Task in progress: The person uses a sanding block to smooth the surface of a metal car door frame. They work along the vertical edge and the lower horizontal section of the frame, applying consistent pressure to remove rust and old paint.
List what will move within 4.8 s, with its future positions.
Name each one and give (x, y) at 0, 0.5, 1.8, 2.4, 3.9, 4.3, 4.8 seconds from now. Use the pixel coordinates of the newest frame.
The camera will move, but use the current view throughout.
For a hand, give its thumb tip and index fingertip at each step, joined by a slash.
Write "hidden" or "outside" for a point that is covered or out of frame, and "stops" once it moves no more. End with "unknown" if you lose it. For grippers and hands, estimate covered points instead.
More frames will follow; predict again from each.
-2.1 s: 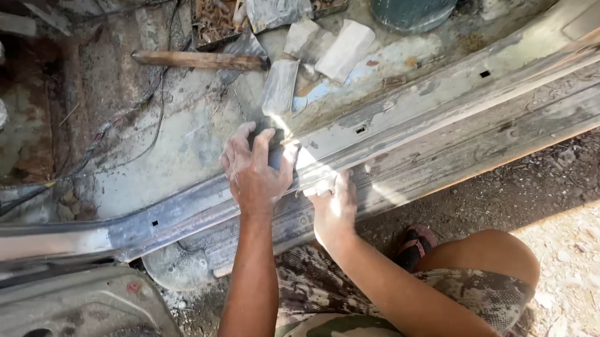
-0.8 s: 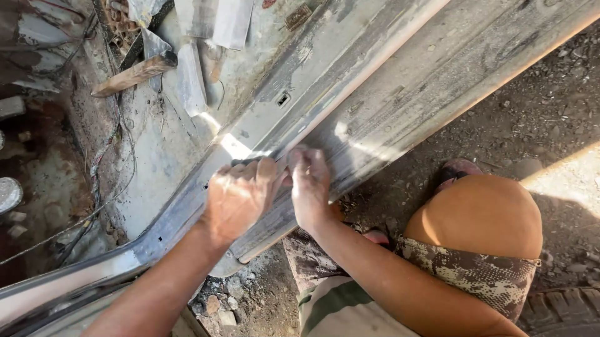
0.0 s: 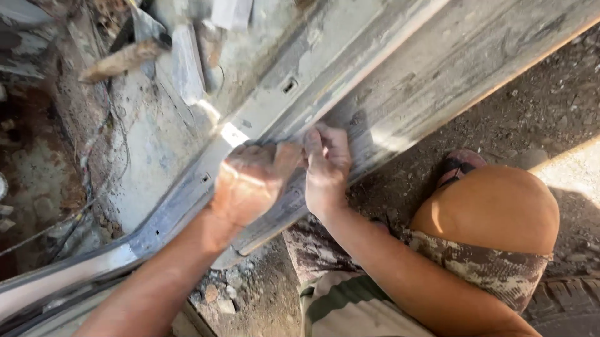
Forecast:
small grey sandpaper-wrapped sanding block: (300, 147) (284, 147) (273, 159) (292, 147) (265, 167) (272, 164) (268, 176)
left hand: (287, 151)/(284, 152) (274, 151)/(270, 157) (264, 165)/(258, 167) (274, 158)/(276, 163) (255, 173)/(256, 171) (261, 169)/(264, 165) (255, 185)/(251, 183)
right hand: (310, 133)/(306, 134) (297, 137)/(296, 133) (289, 148)/(288, 149) (304, 139)/(304, 137) (280, 154)/(283, 155) (286, 149)/(288, 154) (283, 164)/(282, 160)

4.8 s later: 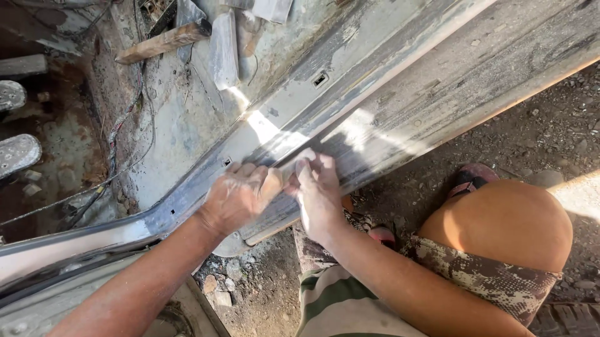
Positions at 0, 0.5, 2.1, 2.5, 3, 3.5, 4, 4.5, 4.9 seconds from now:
small grey sandpaper-wrapped sanding block: (288, 169) (304, 153) (317, 155) (325, 154) (338, 148) (348, 149) (347, 144) (338, 149) (338, 150)
left hand: (274, 177)/(271, 174) (300, 160)/(295, 160) (309, 161)/(309, 162) (309, 164)/(311, 163) (331, 143)/(333, 145) (352, 148)/(334, 151) (333, 151)/(337, 156) (321, 158)/(326, 158) (325, 153)/(328, 159)
right hand: (303, 158)/(303, 155) (315, 142)/(315, 140) (328, 141)/(328, 145) (337, 140)/(338, 143) (344, 137)/(343, 143) (355, 134)/(353, 140) (354, 136)/(351, 139) (348, 136)/(347, 140) (348, 135)/(346, 139)

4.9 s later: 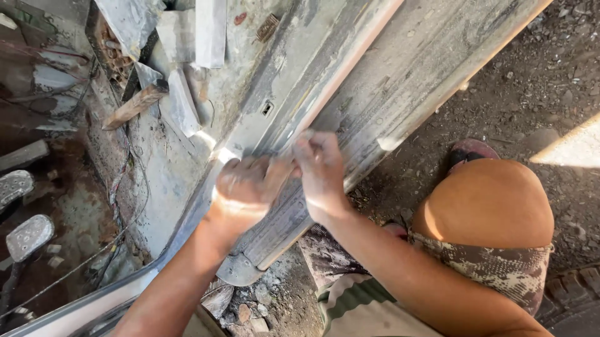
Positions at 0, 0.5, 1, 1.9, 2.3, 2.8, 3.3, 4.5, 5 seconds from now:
small grey sandpaper-wrapped sanding block: (290, 153) (269, 168) (275, 161) (296, 150) (293, 150) (303, 136) (292, 147) (313, 119) (315, 111)
left hand: (274, 161)/(279, 165) (248, 177)/(255, 184) (257, 172)/(266, 172) (273, 164)/(283, 163) (276, 162)/(279, 163) (286, 151)/(292, 151) (275, 160)/(279, 159) (294, 137)/(297, 140) (293, 129)/(302, 118)
right hand: (297, 135)/(300, 138) (277, 153)/(282, 155) (286, 147)/(292, 145) (301, 134)/(304, 134) (299, 134)/(305, 132) (310, 122)/(312, 124) (298, 131)/(302, 130) (318, 109)/(318, 108) (322, 93)/(322, 96)

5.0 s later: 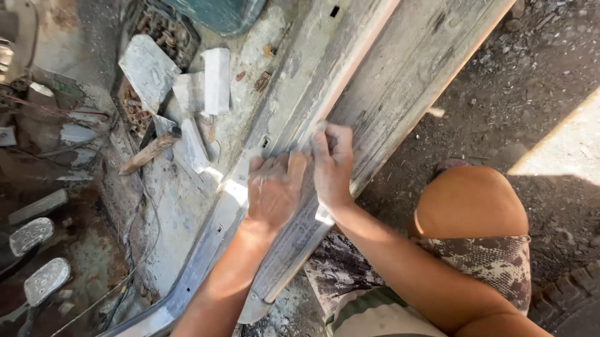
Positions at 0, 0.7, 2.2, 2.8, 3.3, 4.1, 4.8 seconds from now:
small grey sandpaper-wrapped sanding block: (307, 145) (315, 131) (310, 150) (326, 119) (322, 126) (327, 123) (321, 128)
left hand: (291, 161)/(297, 151) (317, 144)/(308, 154) (310, 153)/(308, 164) (322, 128)/(318, 139) (318, 137)/(314, 140) (330, 129)/(323, 127) (324, 143)/(320, 131)
right hand: (312, 131)/(312, 133) (322, 115)/(323, 115) (310, 134)/(312, 139) (329, 113)/(326, 115) (331, 114)/(333, 114) (332, 114)/(330, 118) (322, 123)/(321, 126)

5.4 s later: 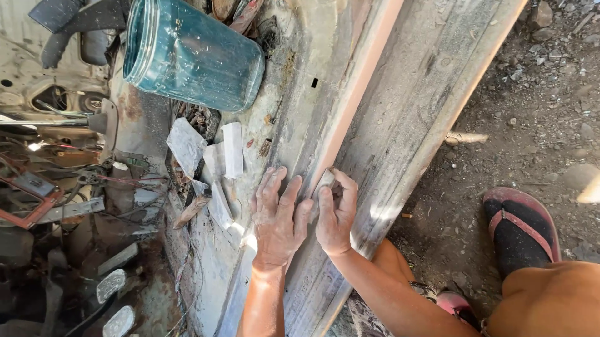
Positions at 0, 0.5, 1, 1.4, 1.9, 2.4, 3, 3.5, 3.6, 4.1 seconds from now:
small grey sandpaper-wrapped sanding block: (323, 184) (321, 186) (319, 193) (319, 191) (330, 162) (318, 186) (322, 187) (330, 167) (328, 167) (321, 183)
left hand: (309, 199)/(302, 179) (299, 196)/(303, 183) (295, 197)/(300, 188) (297, 196)/(302, 186) (296, 193)/(301, 185) (297, 192)/(302, 184) stops
right hand: (323, 188)/(332, 171) (316, 197)/(331, 173) (314, 196)/(317, 182) (314, 196)/(322, 180) (323, 164)/(336, 149) (316, 187)/(324, 176) (318, 187)/(322, 165) (324, 176)/(328, 154) (327, 177)/(333, 154) (318, 190)/(326, 169)

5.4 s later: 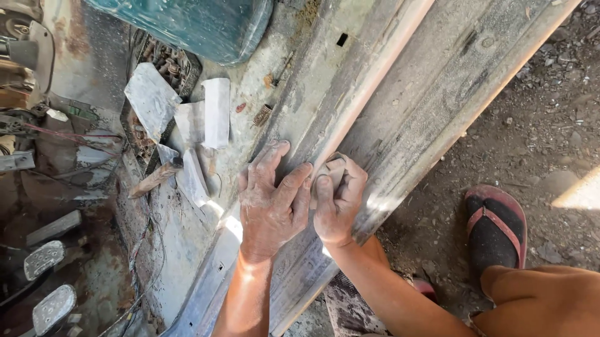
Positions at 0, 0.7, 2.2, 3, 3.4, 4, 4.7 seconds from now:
small grey sandpaper-wrapped sanding block: (331, 172) (338, 162) (328, 175) (312, 172) (313, 176) (322, 172) (326, 173)
left hand: (306, 176)/(310, 167) (306, 175)/(311, 168) (326, 202)/(319, 181) (319, 192)/(298, 186) (319, 185)/(298, 186) (338, 179)/(308, 186) (332, 181)/(326, 184)
right hand: (328, 177)/(341, 159) (334, 164)/(342, 155) (345, 149)/(340, 142) (321, 163)/(317, 162) (328, 173)/(326, 148) (328, 166)/(333, 140) (329, 144)/(312, 140)

